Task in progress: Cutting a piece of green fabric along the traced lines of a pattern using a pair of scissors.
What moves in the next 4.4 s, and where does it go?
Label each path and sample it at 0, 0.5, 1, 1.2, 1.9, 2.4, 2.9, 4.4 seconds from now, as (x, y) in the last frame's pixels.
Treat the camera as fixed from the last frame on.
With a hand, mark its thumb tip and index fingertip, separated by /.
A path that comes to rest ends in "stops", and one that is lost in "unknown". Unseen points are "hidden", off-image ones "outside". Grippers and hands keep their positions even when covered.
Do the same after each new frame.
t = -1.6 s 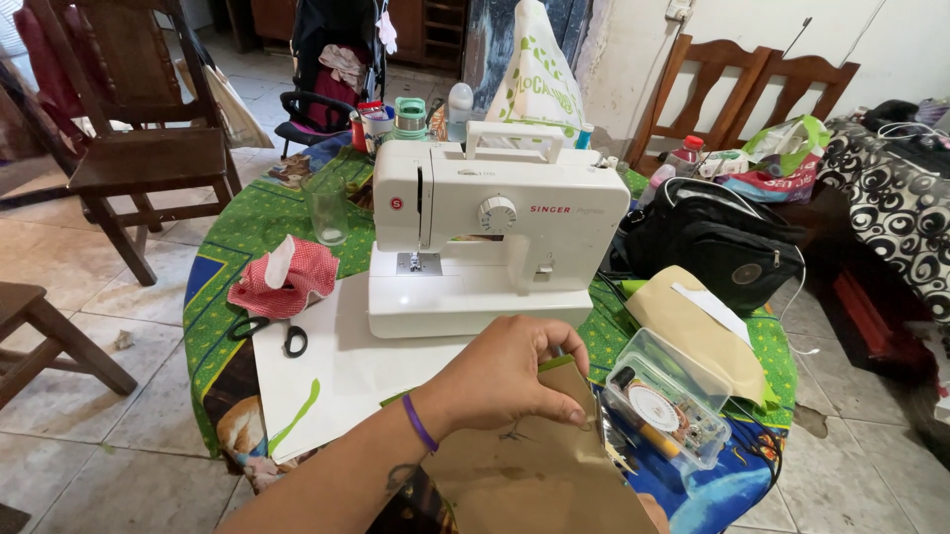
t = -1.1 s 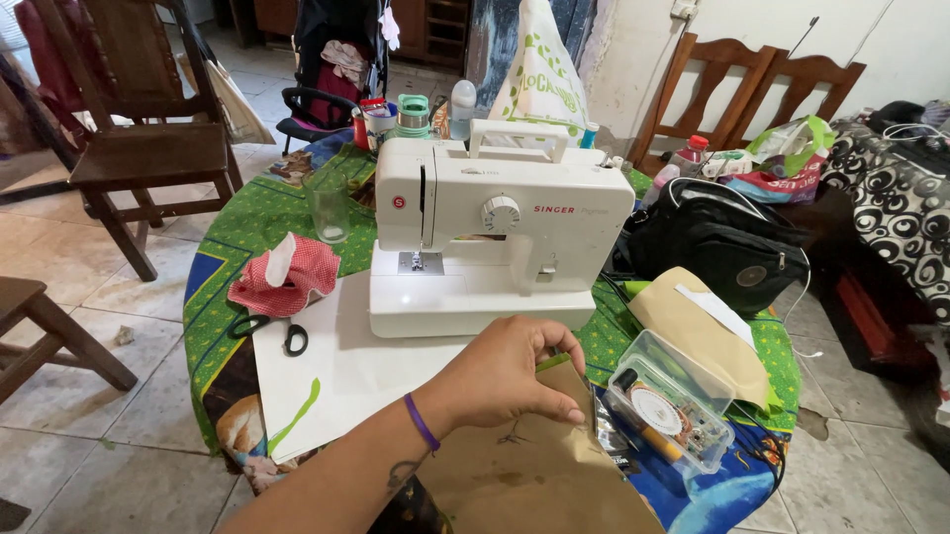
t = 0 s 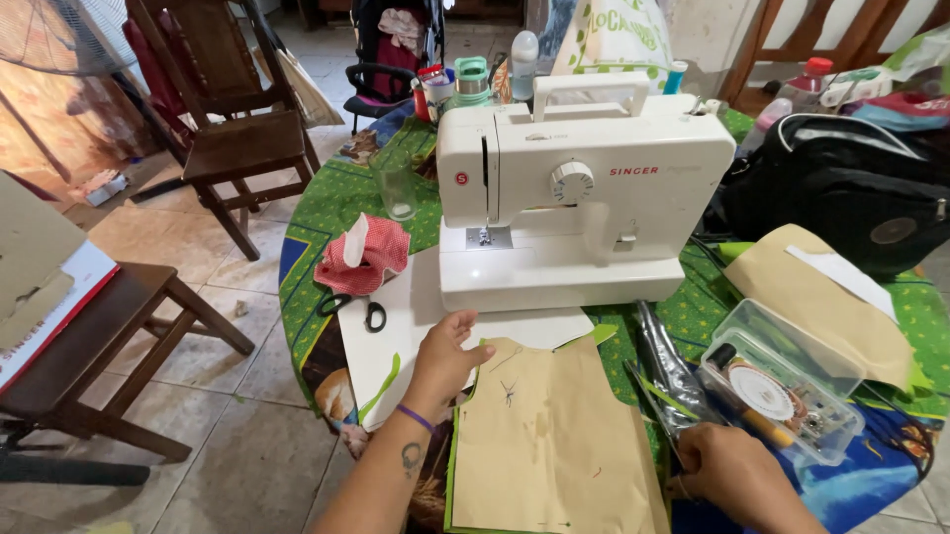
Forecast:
silver scissors: (665, 426) (629, 395) stops
brown paper pattern with pen marks: (552, 438) (543, 444) (534, 451) (531, 453) (507, 445) (508, 426) (492, 422) (492, 422)
cut green fabric piece: (453, 467) (441, 475) (412, 440) stops
round white pin wheel: (760, 392) (760, 392) (760, 392) (760, 392) (760, 392) (760, 392) (760, 392) (710, 435)
left hand: (491, 352)/(476, 319) (457, 447)/(454, 417) (452, 436)/(447, 441) (446, 433)/(442, 444) (417, 406)/(411, 419) (418, 407)/(408, 429) (518, 370)/(518, 367) (654, 435)/(662, 445)
right hand: (680, 496)/(703, 476) (619, 421)/(614, 419) (546, 369)/(543, 370) (554, 371)/(547, 376) (553, 386)/(548, 389) (480, 472)/(460, 454) (606, 442)/(607, 449) (758, 433)/(729, 426)

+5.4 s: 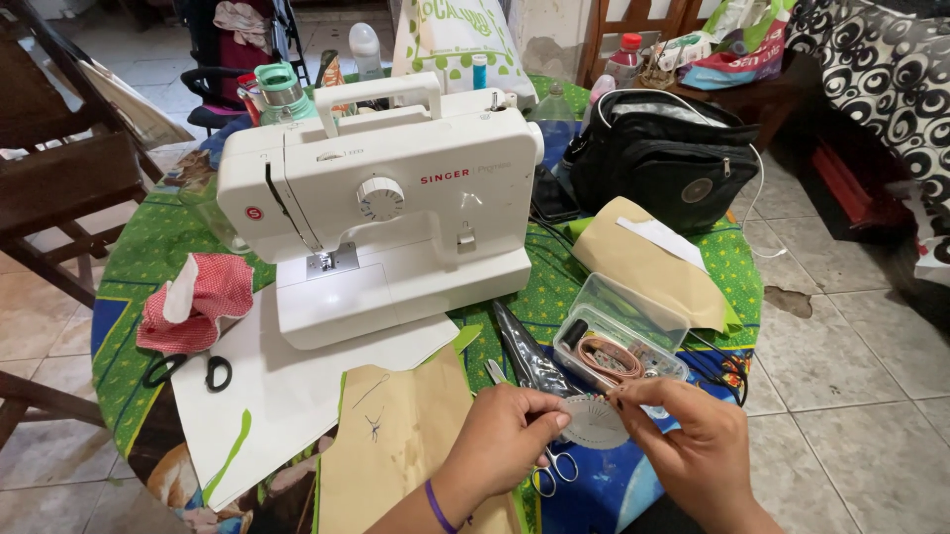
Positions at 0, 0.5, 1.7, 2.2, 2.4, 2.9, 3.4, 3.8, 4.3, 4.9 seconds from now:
round white pin wheel: (595, 420) (591, 415) (593, 392) (580, 386) (580, 397) (582, 406) (584, 406) (587, 406) (601, 402) (440, 367)
left hand: (564, 416)/(573, 429) (563, 412)/(570, 422) (580, 407)/(583, 399) (566, 397)/(572, 401) (565, 403)/(567, 403) (567, 412)/(574, 415) (571, 411)/(576, 423) (571, 409)/(577, 424) (580, 412)/(583, 424) (423, 388)/(428, 387)
right hand: (621, 403)/(618, 399) (604, 409)/(601, 396) (589, 419)/(583, 417) (600, 424)/(582, 396) (625, 401)/(617, 387) (638, 386)/(655, 382) (641, 382)/(657, 380) (632, 389)/(645, 383) (633, 382)/(648, 377) (555, 420)/(553, 395)

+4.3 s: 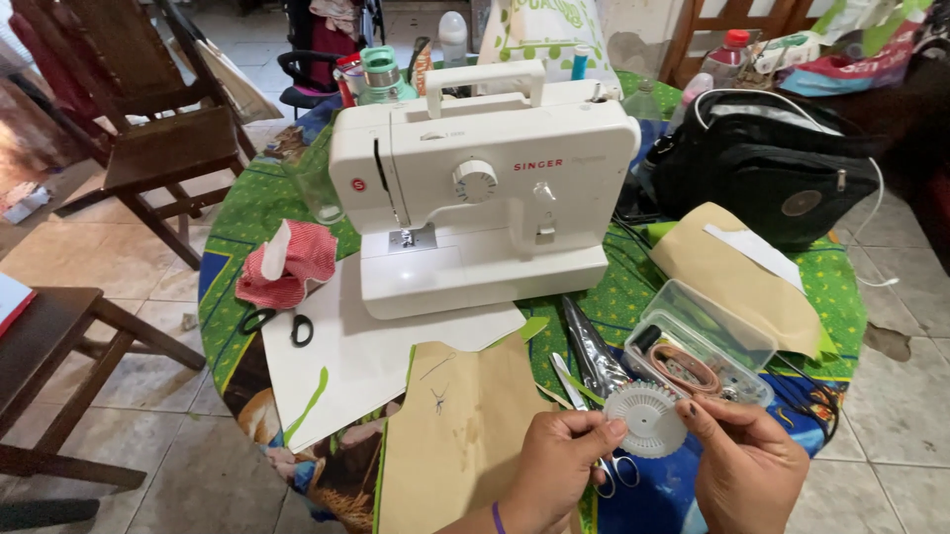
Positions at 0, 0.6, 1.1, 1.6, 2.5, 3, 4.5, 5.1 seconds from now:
brown paper pattern with pen marks: (468, 433) (468, 433) (468, 433) (468, 433) (468, 433) (468, 433) (418, 380) (295, 309)
round white pin wheel: (646, 418) (485, 360) (492, 388) (500, 391) (528, 409) (531, 417) (691, 343) (691, 343)
left hand: (625, 424)/(627, 438) (468, 378)/(472, 377) (472, 403)/(473, 404) (479, 408)/(485, 409) (507, 414)/(516, 413) (514, 419)/(522, 415) (349, 371)/(344, 350) (232, 330)/(223, 331)
right hand: (687, 402)/(703, 399) (598, 429)/(598, 404) (515, 513)/(520, 506) (544, 496)/(547, 491) (570, 409)/(586, 406) (564, 421)/(594, 415) (737, 346)/(754, 350) (597, 428)/(600, 410)

